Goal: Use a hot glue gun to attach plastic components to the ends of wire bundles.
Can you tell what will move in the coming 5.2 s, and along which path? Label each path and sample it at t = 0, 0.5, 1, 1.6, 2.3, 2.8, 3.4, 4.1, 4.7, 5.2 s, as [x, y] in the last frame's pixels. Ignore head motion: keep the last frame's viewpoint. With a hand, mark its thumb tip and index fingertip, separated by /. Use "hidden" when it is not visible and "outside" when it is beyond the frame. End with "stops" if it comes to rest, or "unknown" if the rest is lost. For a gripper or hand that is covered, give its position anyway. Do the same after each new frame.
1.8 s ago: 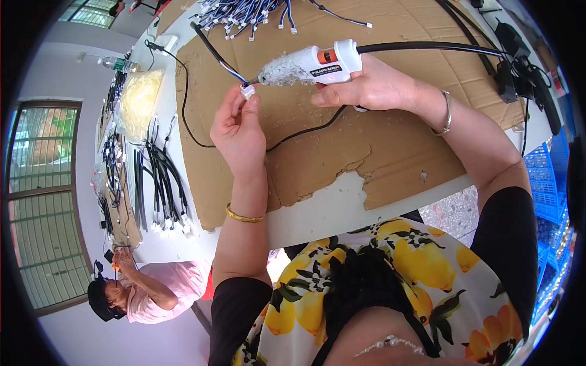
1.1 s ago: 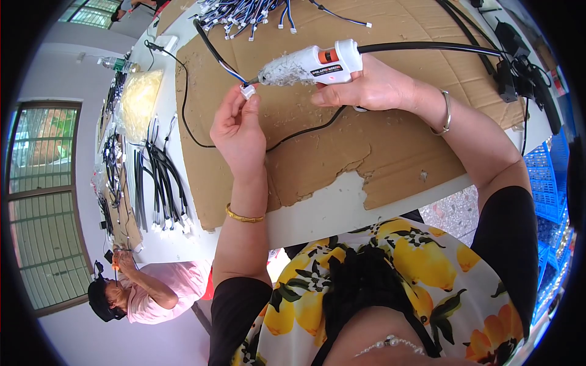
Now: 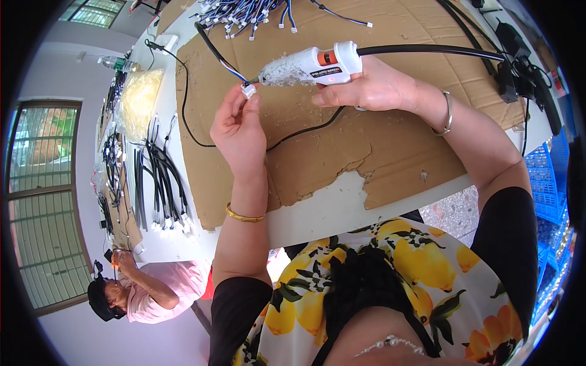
black wire bundle with white connector: [218, 56] [219, 57] [222, 57] [219, 47] [209, 57] [209, 56] [235, 43] [237, 35] [247, 43] [250, 44]
left hand: [254, 98]/[242, 84] [257, 97]/[246, 83] [261, 97]/[246, 87] [263, 98]/[248, 91] [260, 98]/[245, 93] [262, 97]/[247, 92] [259, 94]/[251, 85] [253, 98]/[251, 85] [243, 98]/[245, 85] [236, 96]/[243, 87]

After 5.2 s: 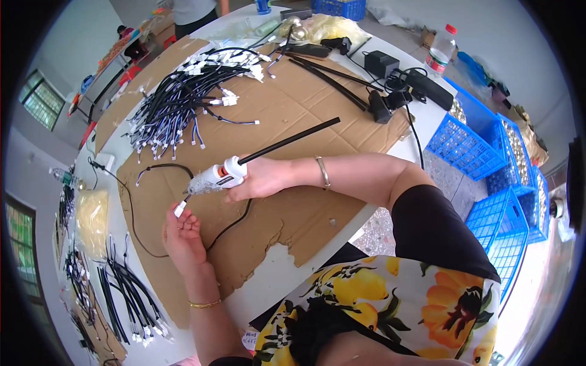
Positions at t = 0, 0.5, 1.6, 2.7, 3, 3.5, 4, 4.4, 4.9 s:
white hot glue gun: [218, 178] [218, 177] [222, 174] [226, 174] [224, 174] [229, 136] [275, 26] [261, 28] [250, 31]
black wire bundle with white connector: [174, 166] [171, 159] [163, 155] [152, 166] [156, 165] [148, 167] [137, 172] stops
left hand: [173, 212]/[177, 203] [177, 212]/[176, 204] [188, 212]/[185, 199] [186, 211]/[187, 202] [187, 210]/[189, 204] [185, 211]/[185, 203] [177, 210]/[175, 203] [178, 214]/[175, 208] [180, 216]/[178, 210]
right hand: [230, 200]/[232, 190] [228, 201]/[220, 190] [228, 200]/[231, 193] [231, 201]/[231, 193] [231, 199]/[231, 193] [230, 161]/[225, 155] [254, 32]/[250, 37] [247, 35]/[246, 37] [237, 40]/[240, 43]

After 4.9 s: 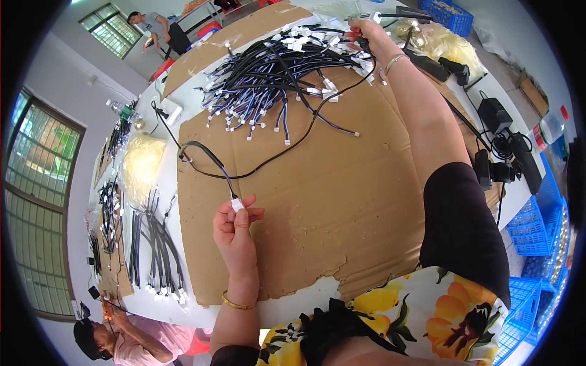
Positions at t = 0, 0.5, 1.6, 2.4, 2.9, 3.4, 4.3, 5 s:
white hot glue gun: [365, 18] [369, 20] [306, 161] [310, 184] stops
black wire bundle with white connector: [204, 148] [204, 147] [207, 147] [213, 151] [214, 151] [216, 150] stops
right hand: [349, 23]/[351, 27] [350, 26]/[350, 29] [306, 193]/[300, 184] [307, 220]/[306, 207] [307, 219]/[309, 206] [307, 219]/[312, 206] stops

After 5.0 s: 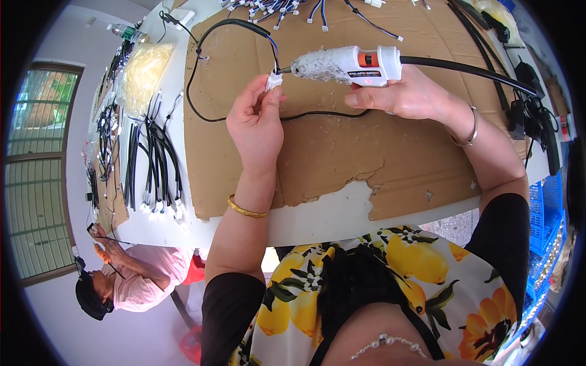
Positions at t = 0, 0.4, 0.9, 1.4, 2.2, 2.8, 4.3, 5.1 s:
white hot glue gun: [355, 67] [354, 68] [353, 67] [352, 67] [358, 59] [358, 60] [360, 61] [368, 52]
black wire bundle with white connector: [246, 24] [249, 23] [256, 23] [255, 21] [248, 20] [256, 21] [257, 38] [289, 17]
left hand: [275, 89]/[271, 76] [277, 91]/[271, 79] [279, 91]/[273, 81] [276, 91]/[270, 81] [272, 86]/[269, 73] [273, 95]/[278, 79] [268, 94]/[273, 84] [253, 85]/[250, 74]
right hand: [351, 102]/[358, 92] [351, 104]/[354, 91] [351, 102]/[357, 92] [352, 100]/[354, 87] [352, 98]/[358, 85] [351, 100]/[355, 86] [356, 95]/[359, 83] [357, 92]/[364, 85]

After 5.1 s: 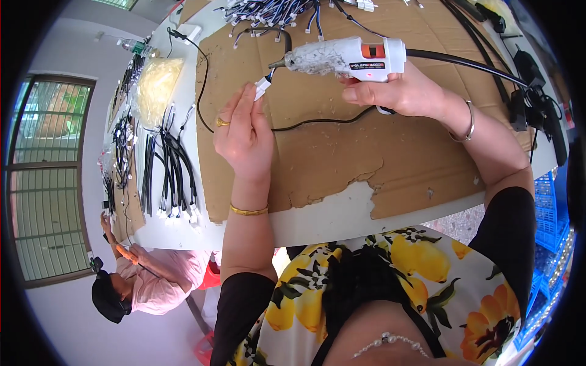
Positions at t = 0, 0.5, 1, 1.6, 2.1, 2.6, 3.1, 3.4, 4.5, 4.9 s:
white hot glue gun: [355, 59] [346, 66] [343, 68] [346, 65] [348, 64] [345, 69] [343, 72] [343, 72] [344, 71] [347, 69]
black wire bundle with white connector: [282, 32] [292, 34] [294, 36] [292, 35] [290, 36] [298, 38] [302, 39] [302, 39] [301, 38] [295, 39]
left hand: [255, 97]/[251, 87] [256, 97]/[252, 88] [258, 97]/[254, 89] [257, 99]/[247, 90] [258, 102]/[258, 89] [261, 104]/[268, 93] [264, 105]/[274, 93] [265, 104]/[277, 93] [264, 105]/[274, 92] [260, 98]/[257, 88]
right hand: [347, 97]/[354, 90] [342, 106]/[352, 97] [340, 106]/[349, 98] [344, 104]/[351, 96] [344, 103]/[349, 94] [342, 106]/[347, 97] [340, 109]/[343, 97] [342, 109]/[342, 95] [342, 106]/[346, 93] [346, 103]/[355, 94]

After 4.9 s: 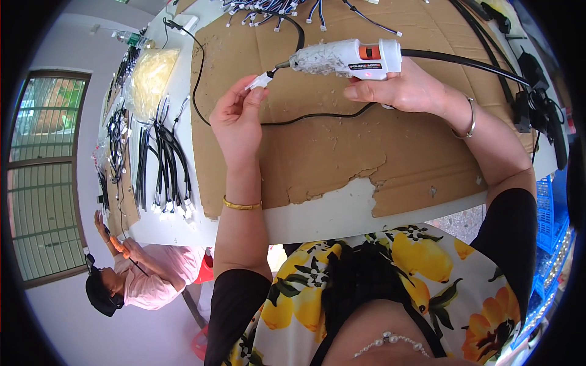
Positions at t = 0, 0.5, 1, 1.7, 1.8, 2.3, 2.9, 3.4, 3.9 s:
white hot glue gun: [353, 59] [353, 57] [352, 61] [371, 30] [374, 22] [372, 24] [365, 36] [363, 35] [361, 40]
black wire bundle with white connector: [298, 27] [297, 28] [297, 27] [279, 34] [263, 30] [220, 85] [187, 143] [193, 145] [194, 152]
left hand: [259, 88]/[256, 78] [255, 90]/[252, 78] [258, 89]/[254, 78] [243, 82]/[237, 74] [232, 73]/[231, 66] [53, 71]/[57, 66] [180, 194]/[178, 188] [200, 207]/[195, 205] [202, 215]/[195, 214]
right hand: [352, 95]/[360, 87] [349, 95]/[355, 85] [349, 97]/[360, 88] [362, 63]/[362, 69] [368, 48]/[365, 55] [365, 49]/[364, 58] [361, 60]/[359, 64] [359, 63]/[362, 69] [361, 69]/[355, 69]

